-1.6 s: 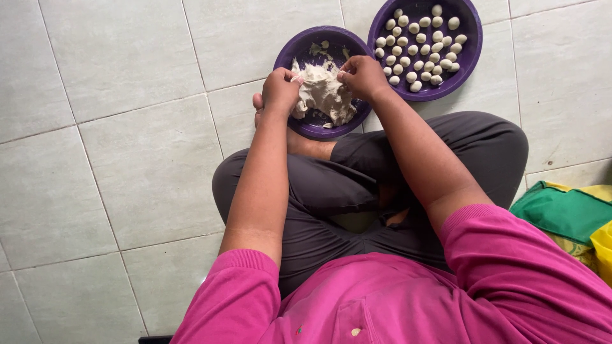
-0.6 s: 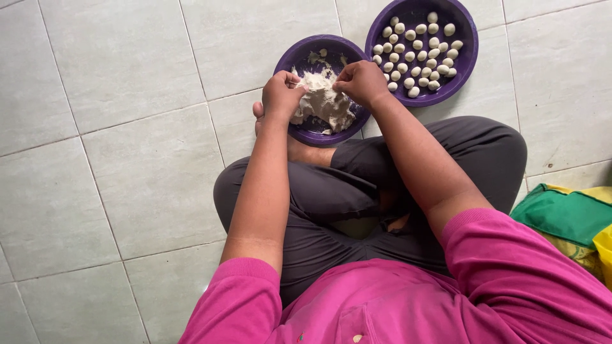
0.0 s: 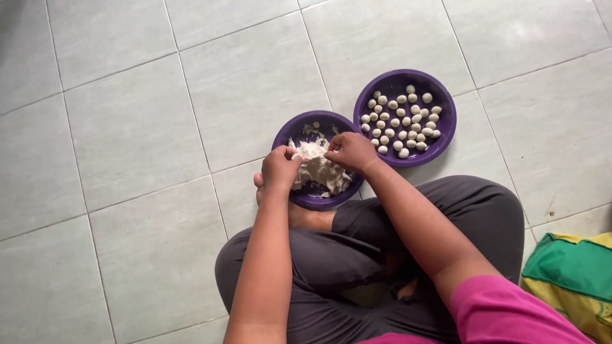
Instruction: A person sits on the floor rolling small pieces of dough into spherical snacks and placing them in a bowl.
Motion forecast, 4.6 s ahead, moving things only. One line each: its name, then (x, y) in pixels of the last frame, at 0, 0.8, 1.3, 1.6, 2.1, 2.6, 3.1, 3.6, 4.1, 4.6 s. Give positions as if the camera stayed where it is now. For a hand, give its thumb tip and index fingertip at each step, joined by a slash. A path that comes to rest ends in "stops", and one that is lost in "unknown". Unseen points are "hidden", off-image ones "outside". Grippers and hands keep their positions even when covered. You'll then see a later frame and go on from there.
small piece of white dough: hidden hidden hidden hidden hidden hidden (313, 147) (320, 130) (326, 124) (321, 129)
left hand: (302, 160)/(298, 157) (297, 161)/(298, 158) (300, 177)/(298, 163) (302, 171)/(298, 161) (305, 162)/(301, 155) (302, 156)/(291, 145) (300, 151)/(290, 144) (303, 143)/(294, 141) (306, 140)/(306, 139) (305, 137)/(302, 125)
right hand: (325, 154)/(330, 153) (322, 161)/(323, 154) (326, 167)/(324, 158) (325, 167)/(323, 160) (326, 164)/(320, 162) (316, 166)/(313, 160) (316, 155)/(310, 139) (321, 134)/(321, 120) (332, 119)/(326, 113) (324, 130)/(322, 118)

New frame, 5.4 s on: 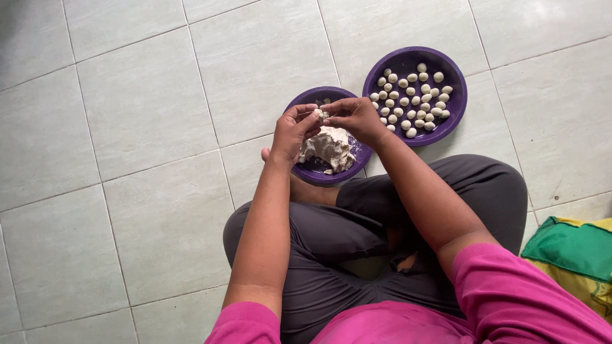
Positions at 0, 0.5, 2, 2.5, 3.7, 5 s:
left hand: (318, 113)/(315, 107) (312, 117)/(311, 105) (317, 124)/(303, 124) (323, 125)/(310, 119) (328, 134)/(339, 115) (307, 134)/(323, 110)
right hand: (320, 123)/(321, 107) (324, 116)/(326, 104) (327, 131)/(331, 124) (330, 133)/(331, 128) (354, 138)/(348, 90) (346, 134)/(347, 88)

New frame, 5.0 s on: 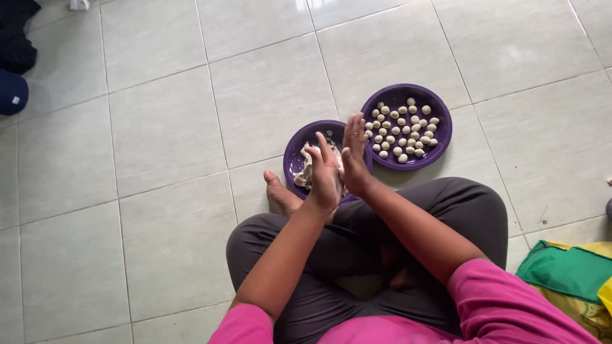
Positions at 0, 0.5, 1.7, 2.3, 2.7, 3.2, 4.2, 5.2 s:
left hand: (307, 157)/(323, 137) (298, 141)/(322, 121) (303, 140)/(330, 127) (284, 135)/(313, 121) (300, 137)/(322, 128) (310, 137)/(335, 129) (294, 133)/(323, 123) (321, 143)/(354, 137)
right hand: (341, 158)/(343, 118) (339, 166)/(342, 123) (339, 180)/(334, 134) (329, 188)/(326, 145) (337, 170)/(337, 136) (340, 176)/(343, 130) (322, 185)/(321, 143) (353, 150)/(361, 110)

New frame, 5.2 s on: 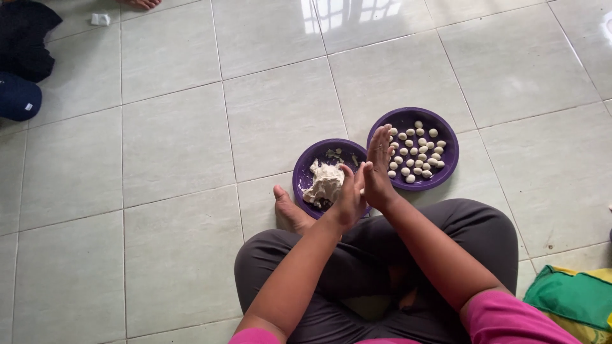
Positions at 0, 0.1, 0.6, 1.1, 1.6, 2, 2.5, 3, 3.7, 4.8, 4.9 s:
small piece of white dough: hidden hidden hidden hidden hidden hidden hidden (357, 198) hidden (354, 192) (347, 191)
left hand: (333, 163)/(362, 158) (330, 157)/(359, 153) (324, 154)/(357, 147) (315, 158)/(346, 147) (319, 158)/(342, 145) (322, 155)/(348, 143) (321, 158)/(350, 147) (327, 160)/(352, 153) (328, 158)/(357, 149) (336, 166)/(332, 144) (328, 163)/(324, 141)
right hand: (362, 170)/(370, 132) (357, 186)/(364, 143) (344, 209)/(351, 158) (349, 195)/(358, 150) (354, 194)/(360, 148) (356, 187)/(364, 147) (349, 195)/(354, 149) (363, 177)/(377, 139) (358, 180)/(371, 138) (385, 161)/(374, 132) (375, 164)/(363, 139)

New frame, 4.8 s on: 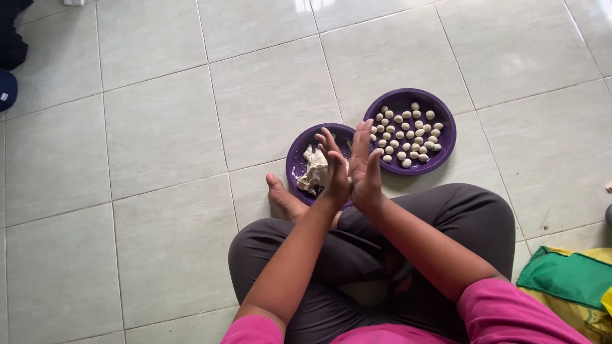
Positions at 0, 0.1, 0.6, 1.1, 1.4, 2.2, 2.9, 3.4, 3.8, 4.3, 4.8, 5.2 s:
small piece of white dough: (350, 180) (343, 179) (348, 179) (353, 176) hidden hidden (351, 184) (335, 182) (335, 184) (347, 180) (353, 178) (357, 177)
left hand: (331, 153)/(326, 130) (322, 151)/(317, 128) (339, 150)/(335, 132) (322, 149)/(331, 123) (323, 149)/(330, 126) (310, 147)/(330, 129) (318, 157)/(340, 137) (307, 148)/(325, 124) (305, 147)/(325, 123) (310, 153)/(326, 128) (324, 153)/(335, 125) (333, 159)/(341, 130)
right hand: (381, 147)/(370, 117) (371, 150)/(358, 125) (370, 148)/(359, 131) (378, 135)/(367, 103) (364, 149)/(358, 116) (356, 167)/(355, 129) (371, 150)/(367, 122) (365, 157)/(359, 126) (364, 155)/(359, 126) (365, 153)/(359, 123) (377, 145)/(364, 114) (379, 148)/(369, 116)

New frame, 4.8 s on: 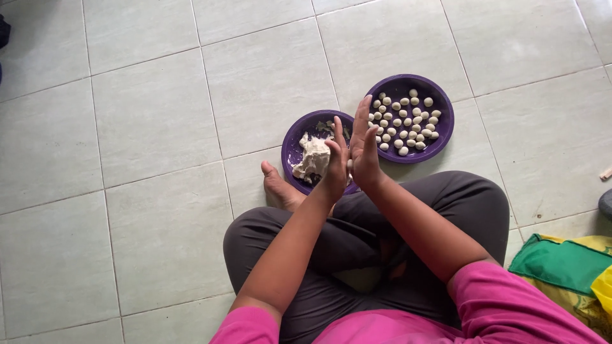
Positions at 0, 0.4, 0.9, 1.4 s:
left hand: (321, 138)/(332, 111) (330, 145)/(339, 115) (319, 134)/(334, 110) (308, 130)/(328, 112)
right hand: (375, 131)/(362, 99) (377, 134)/(368, 101) (366, 142)/(362, 110) (344, 161)/(348, 123)

